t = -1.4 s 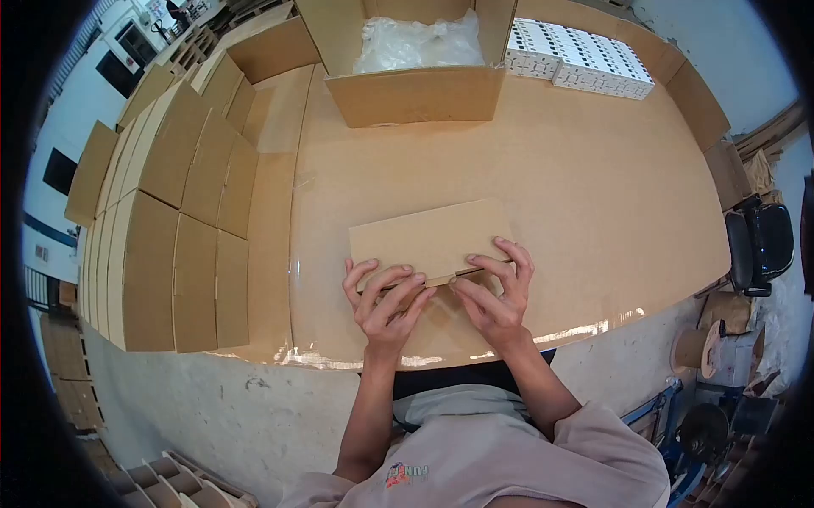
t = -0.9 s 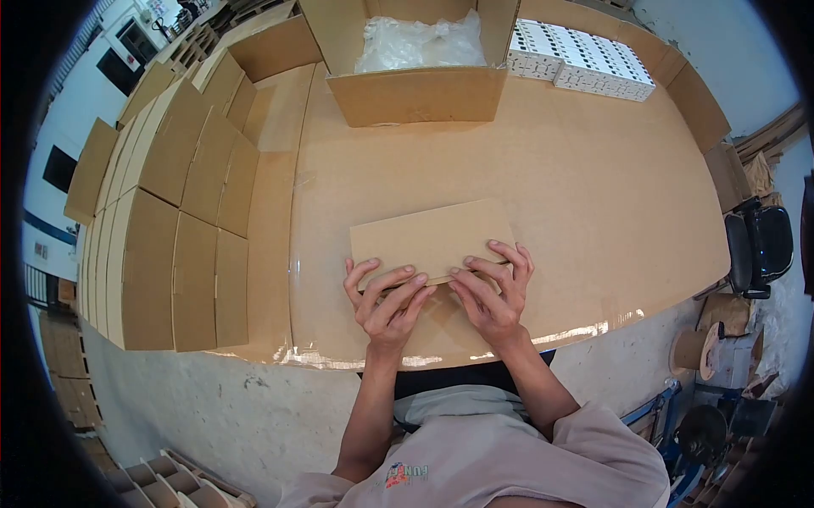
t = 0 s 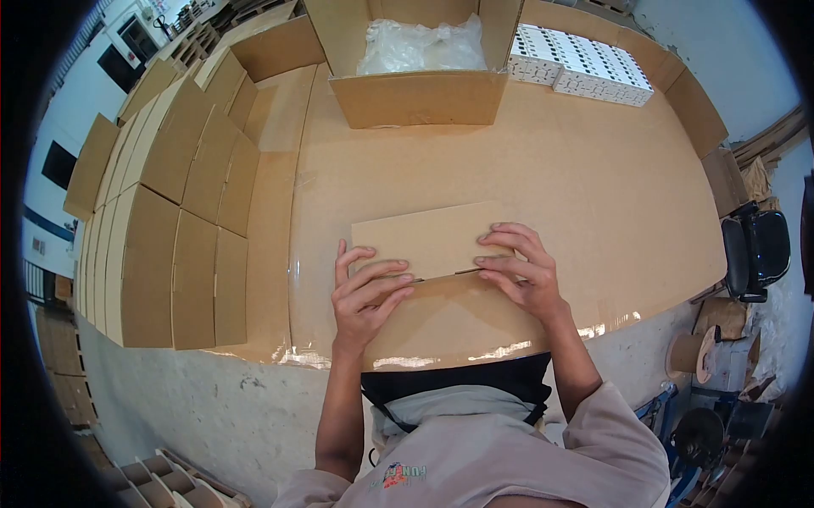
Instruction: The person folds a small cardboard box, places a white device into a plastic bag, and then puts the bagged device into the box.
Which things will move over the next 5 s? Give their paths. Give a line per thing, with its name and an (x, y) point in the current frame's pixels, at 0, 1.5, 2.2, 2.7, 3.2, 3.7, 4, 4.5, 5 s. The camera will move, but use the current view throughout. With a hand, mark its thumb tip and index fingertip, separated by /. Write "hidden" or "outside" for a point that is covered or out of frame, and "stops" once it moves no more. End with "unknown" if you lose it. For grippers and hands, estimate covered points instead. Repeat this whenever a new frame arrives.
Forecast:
brown cardboard box: (429, 241) (284, 168) (77, 143) (94, 159) (97, 156) (99, 152) stops
left hand: (411, 289)/(404, 281) (260, 246)/(184, 202) (66, 167)/(45, 197) (88, 180)/(64, 205) (86, 177)/(67, 187) stops
right hand: (480, 275)/(482, 262) (516, 270)/(539, 223) (513, 265)/(539, 227) (506, 265)/(533, 230) (502, 263)/(531, 229) (504, 267)/(530, 233) (506, 266)/(530, 234) (523, 268)/(533, 229) (521, 264)/(533, 228)

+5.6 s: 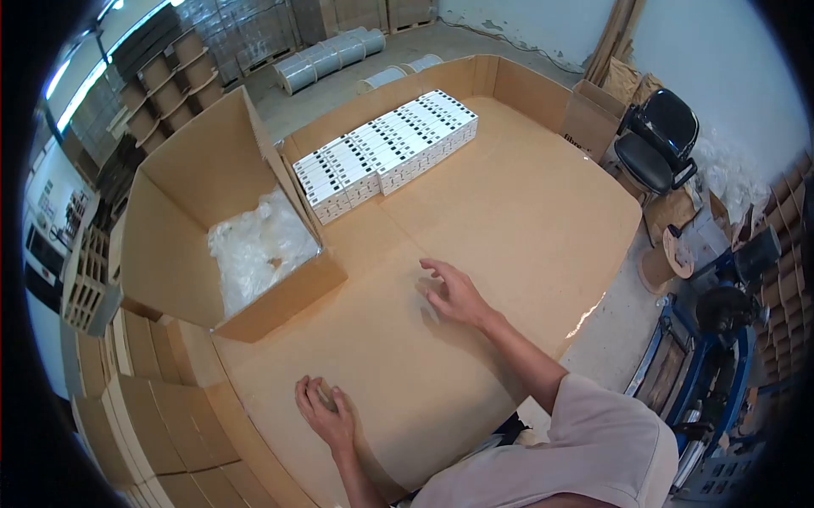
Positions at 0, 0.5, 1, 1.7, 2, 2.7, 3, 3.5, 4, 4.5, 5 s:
brown cardboard box: (135, 345) (135, 345) (135, 345) (129, 332) (128, 329) (79, 341) (234, 421) (278, 430) (255, 452) (278, 433) (285, 430)
left hand: (335, 394)/(320, 385) (332, 391)/(318, 382) (308, 387)/(296, 380) (143, 351)/(129, 347) (141, 353)/(116, 340) (81, 345)/(61, 350) (254, 427)/(225, 429) (238, 433)/(247, 429) (263, 477)/(222, 464) (330, 474)/(304, 461) (362, 498)/(324, 500)
right hand: (430, 294)/(425, 261) (390, 203)/(390, 170) (395, 234)/(391, 212) (378, 374)/(368, 347) (380, 374)/(364, 348) (395, 376)/(381, 352) (337, 454)/(304, 419) (339, 456)/(307, 427) (318, 439)/(295, 405) (274, 388)/(264, 376) (248, 356)/(256, 337)

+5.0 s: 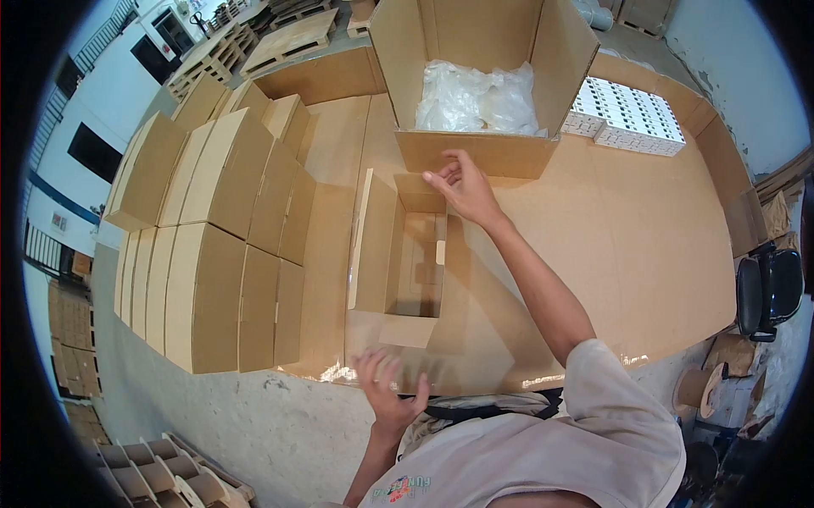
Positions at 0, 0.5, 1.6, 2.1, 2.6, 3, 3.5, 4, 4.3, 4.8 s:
brown cardboard box: (412, 262) (405, 253) (400, 203) stops
small white device: (608, 136) (608, 136) (608, 136) (608, 136) (608, 136) (610, 135) (612, 152) (555, 194) (524, 197) (509, 192)
left hand: (419, 374)/(395, 353) (439, 309)/(392, 295) (612, 440)/(636, 425) outside (535, 232)/(537, 225) (511, 210)/(514, 205) (509, 209)/(511, 205) (500, 209)/(498, 196) (500, 196)/(501, 186) (497, 203)/(490, 183)
right hand: (430, 173)/(444, 164) (442, 243)/(445, 227) (497, 263)/(499, 247) (506, 265)/(499, 253) (606, 171)/(612, 151) (617, 148)/(623, 128) (623, 155)/(625, 144) (565, 198)/(569, 184) (529, 204)/(537, 190) (525, 207)/(540, 180)

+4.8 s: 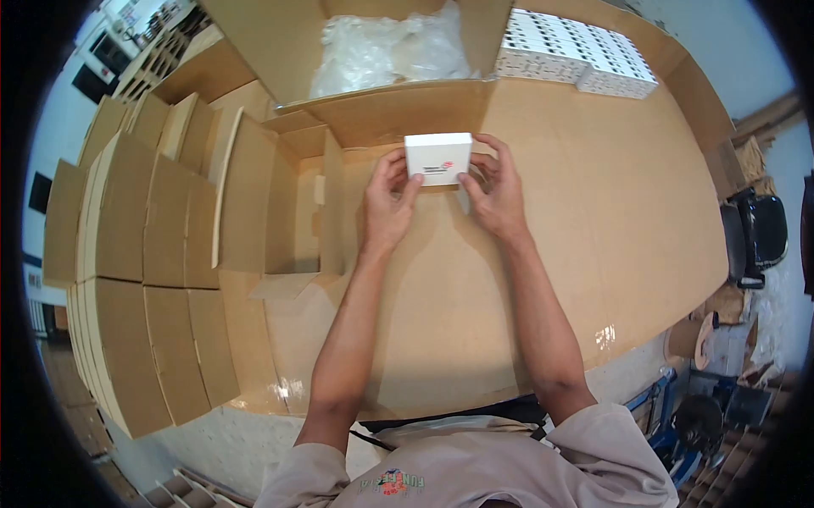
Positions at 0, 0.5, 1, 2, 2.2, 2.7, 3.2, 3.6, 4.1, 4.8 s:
clear plastic bag: hidden hidden hidden hidden (347, 61) (361, 2) (440, 219) (451, 249) (438, 253) (448, 244)
left hand: (421, 176)/(409, 151) (414, 178)/(406, 158) (413, 179)/(404, 159) (360, 61)/(352, 50) (341, 74)/(343, 56) outside (418, 195)/(404, 172) (430, 219)/(427, 214) (417, 217)/(407, 207) (400, 207)/(411, 220)
right hand: (460, 175)/(476, 137) (459, 177)/(469, 141) (459, 178)/(467, 143) (490, 160)/(489, 167) (490, 162)/(490, 165) (493, 159)/(494, 161) (504, 184)/(498, 183) (470, 210)/(468, 211) (463, 211)/(462, 208) (488, 196)/(484, 199)

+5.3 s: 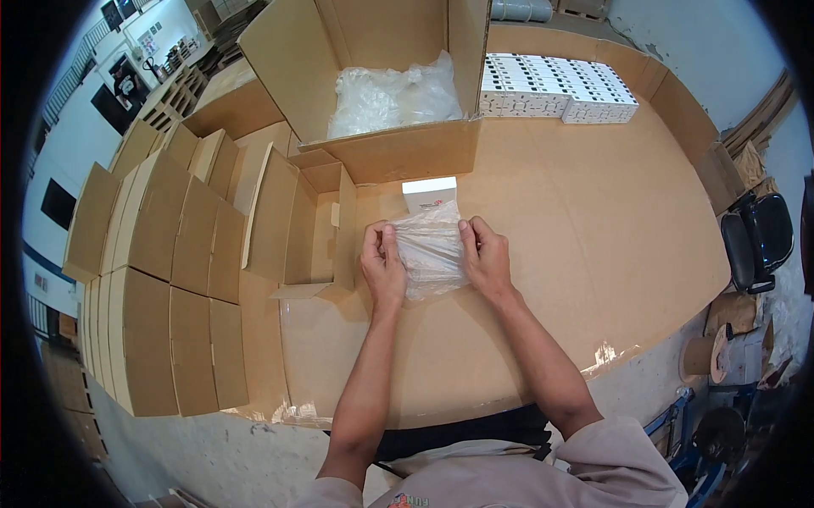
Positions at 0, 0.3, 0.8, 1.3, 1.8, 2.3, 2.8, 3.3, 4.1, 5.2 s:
left hand: (386, 225)/(394, 230) (384, 223)/(392, 226) (376, 223)/(394, 216) (406, 231)/(409, 232) (382, 226)/(398, 237) (435, 247)/(422, 231) (440, 251)/(428, 240) (443, 254)/(434, 242) (445, 261)/(440, 249) (444, 259)/(434, 239)
right hand: (460, 222)/(466, 239) (465, 227)/(466, 235) (468, 237)/(466, 227) (462, 226)/(461, 232) (462, 225)/(459, 240) (463, 230)/(472, 213) (430, 247)/(434, 232) (415, 243)/(416, 231) (433, 242)/(435, 234) (451, 202)/(447, 183)

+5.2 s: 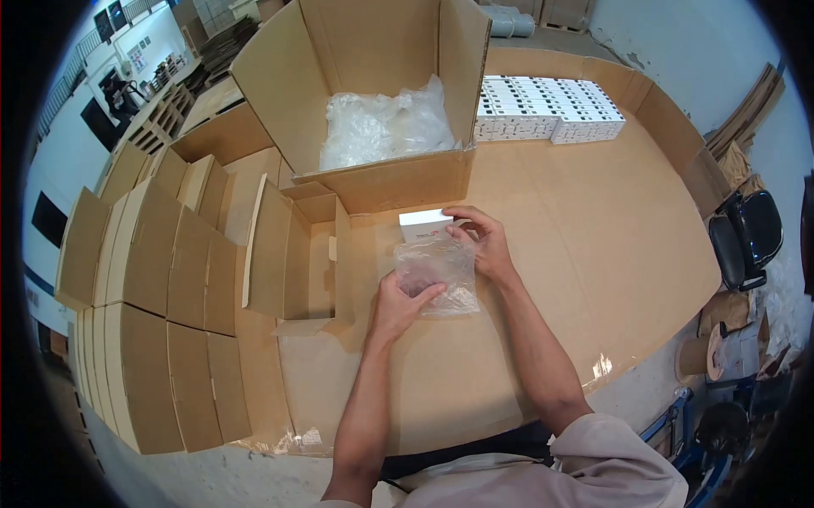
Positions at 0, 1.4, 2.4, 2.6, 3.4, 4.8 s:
small white device: (427, 226) (442, 228) (439, 247) (435, 250) (431, 269) (429, 262)
clear plastic bag: (440, 276) (440, 283) (434, 281) (433, 282) (429, 268) (427, 264)
left hand: (443, 289)/(431, 269) (442, 287)/(430, 267) (424, 271)/(421, 258) (420, 267)/(417, 254) (413, 259)/(408, 248) (412, 271)/(405, 256)
right hand: (447, 231)/(443, 213) (471, 232)/(479, 215) (466, 242)/(469, 226) (461, 242)/(462, 224) (448, 256)/(449, 244) (455, 261)/(448, 251)

